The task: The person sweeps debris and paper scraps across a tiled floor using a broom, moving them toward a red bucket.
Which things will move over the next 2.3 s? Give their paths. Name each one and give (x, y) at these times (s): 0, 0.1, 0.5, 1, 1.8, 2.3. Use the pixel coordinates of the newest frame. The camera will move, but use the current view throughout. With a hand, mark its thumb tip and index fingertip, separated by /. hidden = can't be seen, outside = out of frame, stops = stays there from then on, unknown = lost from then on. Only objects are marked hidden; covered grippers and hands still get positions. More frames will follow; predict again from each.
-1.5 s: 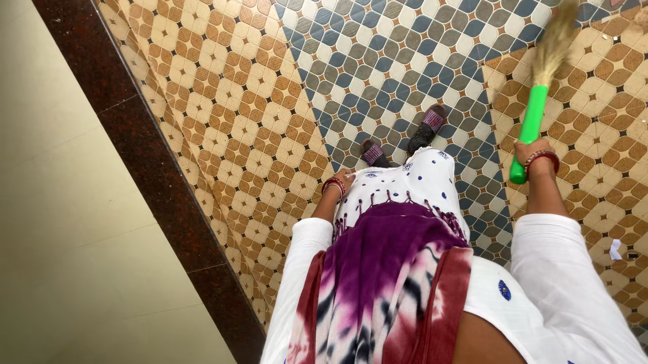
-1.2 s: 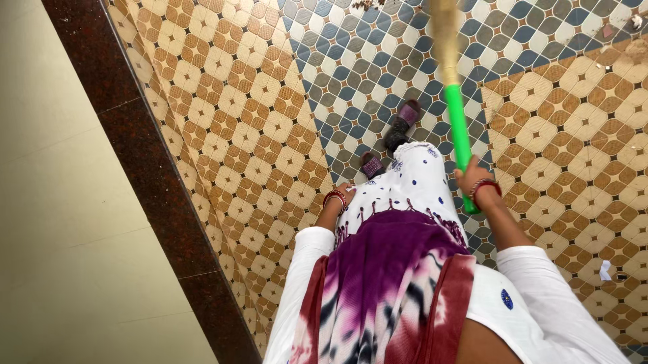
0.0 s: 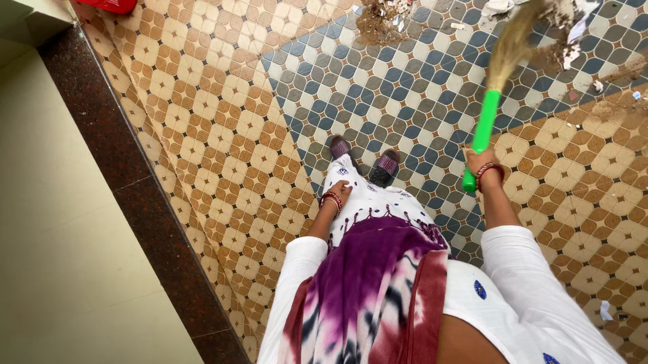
grass broom with green handle: (492, 93) (453, 90) (340, 102) (468, 57) (387, 35) outside
crumpled white paper: (497, 7) (497, 7) (497, 7) outside outside hidden
left hand: (355, 185)/(350, 179) (349, 180)/(345, 175) (333, 143)/(330, 138) (312, 111)/(309, 109) (315, 81)/(311, 81) (344, 40)/(341, 40)
right hand: (465, 150)/(472, 155) (441, 157)/(453, 156) (375, 147)/(384, 137) (434, 105)/(435, 117) (397, 95)/(407, 96) (462, 50)/(469, 58)

